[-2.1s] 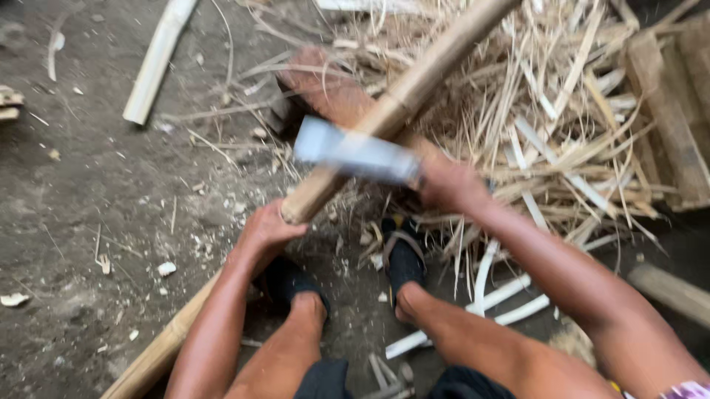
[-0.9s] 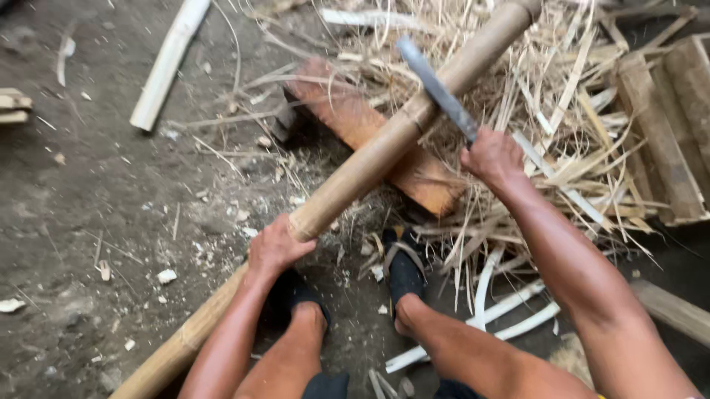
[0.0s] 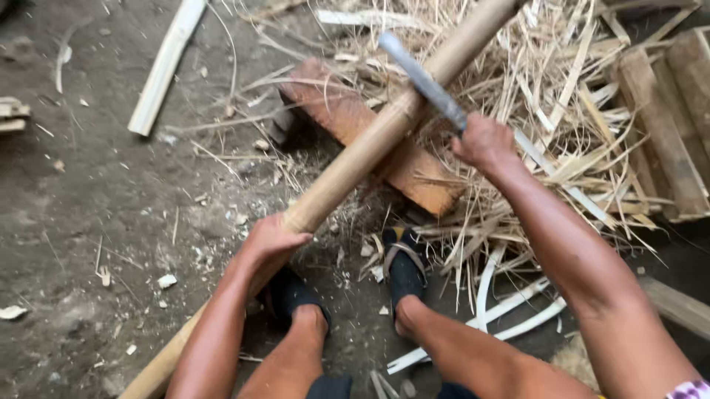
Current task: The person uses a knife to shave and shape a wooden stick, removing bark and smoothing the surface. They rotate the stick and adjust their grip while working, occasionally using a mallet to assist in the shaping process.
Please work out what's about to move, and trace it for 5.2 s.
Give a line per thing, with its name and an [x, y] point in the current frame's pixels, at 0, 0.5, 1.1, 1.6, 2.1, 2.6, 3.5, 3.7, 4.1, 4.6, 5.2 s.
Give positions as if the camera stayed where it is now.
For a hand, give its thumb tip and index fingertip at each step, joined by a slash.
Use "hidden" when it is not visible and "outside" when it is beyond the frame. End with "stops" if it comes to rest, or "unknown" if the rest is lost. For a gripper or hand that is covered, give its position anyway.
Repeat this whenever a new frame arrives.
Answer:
long bamboo pole: [305, 214] [299, 205] [308, 210] [308, 212] [312, 213] [300, 224] [289, 217] [286, 212] [286, 215] [244, 255] [249, 248]
machete with black and blue handle: [438, 98] [408, 107] [408, 126] [394, 147] [379, 194] [383, 199] [401, 137] [393, 146] [417, 116] [409, 120] [364, 183]
left hand: [304, 232]/[293, 215] [296, 231]/[289, 213] [308, 242]/[283, 215] [314, 242]/[292, 219] [313, 245]/[288, 221] [301, 252]/[277, 230] [285, 252]/[269, 231] [278, 247]/[266, 224] [321, 213]/[303, 165] [308, 234]/[274, 184] [316, 226]/[290, 198]
right hand: [449, 133]/[461, 129] [433, 150]/[443, 145] [436, 180]/[447, 176] [433, 193]/[440, 190] [420, 209]/[426, 196] [427, 200]/[430, 191] [439, 189]/[443, 185] [431, 184]/[439, 181] [440, 179]/[452, 167] [434, 169]/[446, 163] [433, 175]/[423, 158]

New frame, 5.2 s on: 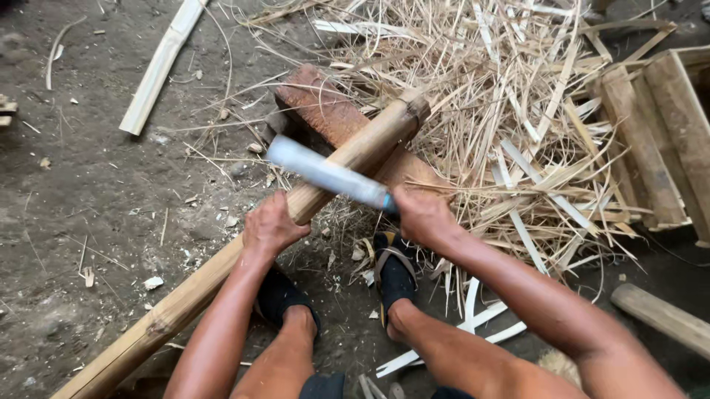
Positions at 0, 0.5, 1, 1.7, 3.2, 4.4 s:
long bamboo pole: [238, 249] [236, 251] [235, 250] [232, 249] [227, 261] [229, 267]
machete with black and blue handle: [355, 186] [358, 194] [375, 161] [391, 124] [418, 122] [394, 137]
left hand: [306, 229]/[281, 200] [304, 229]/[278, 197] [301, 231]/[280, 200] [295, 230]/[279, 203] [299, 234]/[269, 208] [300, 240]/[282, 214]
right hand: [422, 180]/[413, 164] [418, 212]/[410, 194] [429, 192]/[425, 181] [432, 189]/[432, 175] [456, 190]/[462, 179] [446, 173]/[439, 171]

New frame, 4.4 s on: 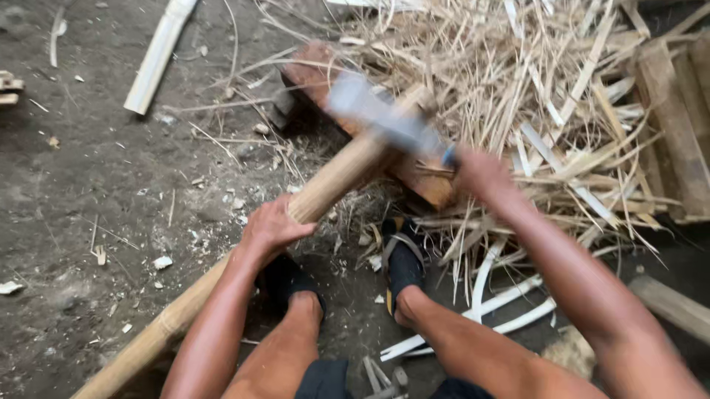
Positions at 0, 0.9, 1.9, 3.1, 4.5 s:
long bamboo pole: [242, 255] [246, 257] [238, 220] [257, 241] [252, 253]
machete with black and blue handle: [408, 131] [446, 103] [425, 176] [414, 115] [420, 128]
left hand: [312, 230]/[294, 204] [312, 234]/[295, 210] [273, 202]/[265, 190] [314, 225]/[289, 204] [310, 228]/[305, 211]
right hand: [459, 168]/[452, 166] [467, 159]/[474, 159] [433, 212]/[429, 222] [428, 151]/[442, 140] [449, 179]/[463, 179]

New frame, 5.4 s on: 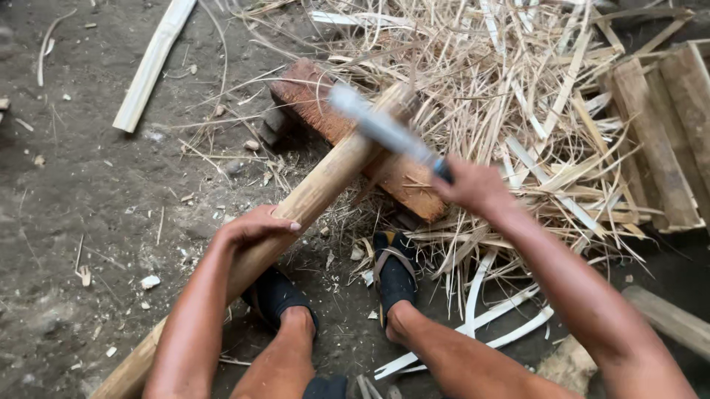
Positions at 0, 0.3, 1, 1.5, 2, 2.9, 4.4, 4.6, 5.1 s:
long bamboo pole: [253, 253] [263, 255] [260, 259] [267, 258] [270, 257] [262, 260] [259, 268] [264, 264] [263, 262]
machete with black and blue handle: [397, 136] [411, 123] [400, 128] [361, 178] [368, 195] [409, 132] [371, 165] [466, 66] [426, 88]
left hand: [296, 226]/[296, 214] [303, 232]/[299, 215] [311, 239]/[289, 211] [312, 235]/[287, 213] [311, 235]/[291, 210] [307, 248]/[283, 210] [305, 245]/[278, 224] [306, 242]/[282, 218] [307, 246]/[285, 226]
right hand: [435, 174]/[451, 178] [430, 162]/[449, 162] [426, 186]/[443, 182] [406, 196]/[416, 185] [414, 206]/[429, 192] [439, 185]/[453, 190] [420, 191]/[427, 186] [473, 118]/[490, 128] [451, 146]/[470, 146]

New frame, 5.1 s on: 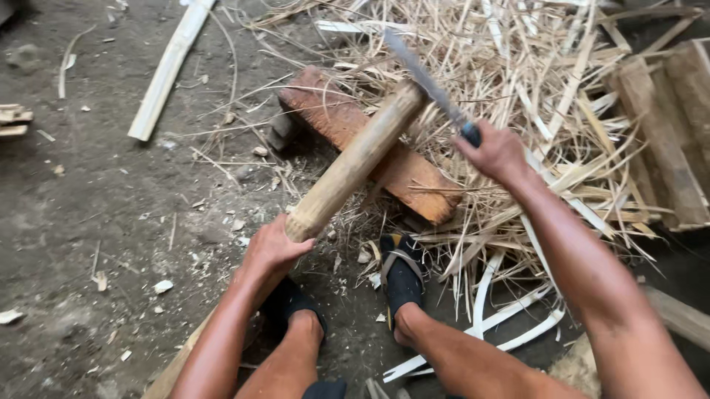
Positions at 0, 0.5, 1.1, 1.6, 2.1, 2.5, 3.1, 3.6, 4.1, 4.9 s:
long bamboo pole: [272, 260] [280, 264] [280, 260] [276, 259] [281, 261] [278, 259] [278, 268] [268, 266] [223, 263] outside
machete with black and blue handle: [435, 91] [384, 202] [493, 76] [472, 73] [486, 72] [406, 138] [431, 123] [487, 111] outside outside
left hand: [315, 246]/[293, 226] [314, 253]/[288, 223] [317, 248]/[291, 227] [312, 246]/[295, 223] [310, 255]/[291, 231] [314, 253]/[289, 233] [312, 253]/[298, 229] [306, 254]/[286, 233] [167, 307]/[157, 292] unknown
right hand: [459, 149]/[478, 149] [411, 201]/[411, 188] [488, 129]/[497, 126] [477, 126]/[486, 129] [487, 126]/[499, 129] [437, 165]/[442, 170] [444, 154]/[452, 155] [492, 152]/[508, 146] [348, 171]/[352, 145] [274, 340]/[257, 274]

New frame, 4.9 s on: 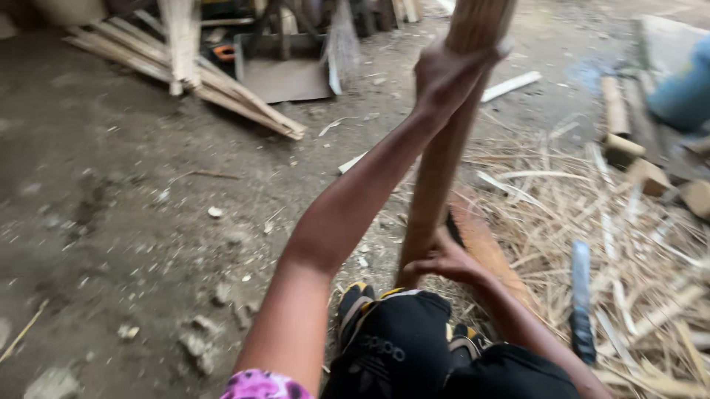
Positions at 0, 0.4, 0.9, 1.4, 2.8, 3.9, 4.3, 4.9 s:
long bamboo pole: [460, 89] [297, 126] [312, 242] [330, 240] [386, 225] stops
machete with black and blue handle: [581, 301] [581, 301] [581, 301] [581, 301] [591, 210] outside outside [633, 161]
short wooden club mallet: outside outside outside outside outside outside outside [655, 196]
left hand: [505, 54]/[475, 54] [333, 125]/[333, 136] [355, 248]/[356, 251] [371, 201]/[370, 196] [489, 271]/[499, 230] outside [622, 221]/[635, 203] [538, 175]/[532, 162]
right hand: [409, 270]/[412, 237] [436, 241]/[445, 203] [444, 259]/[445, 221] [474, 273]/[474, 245] [537, 261]/[528, 254] outside outside [637, 190]/[657, 173]

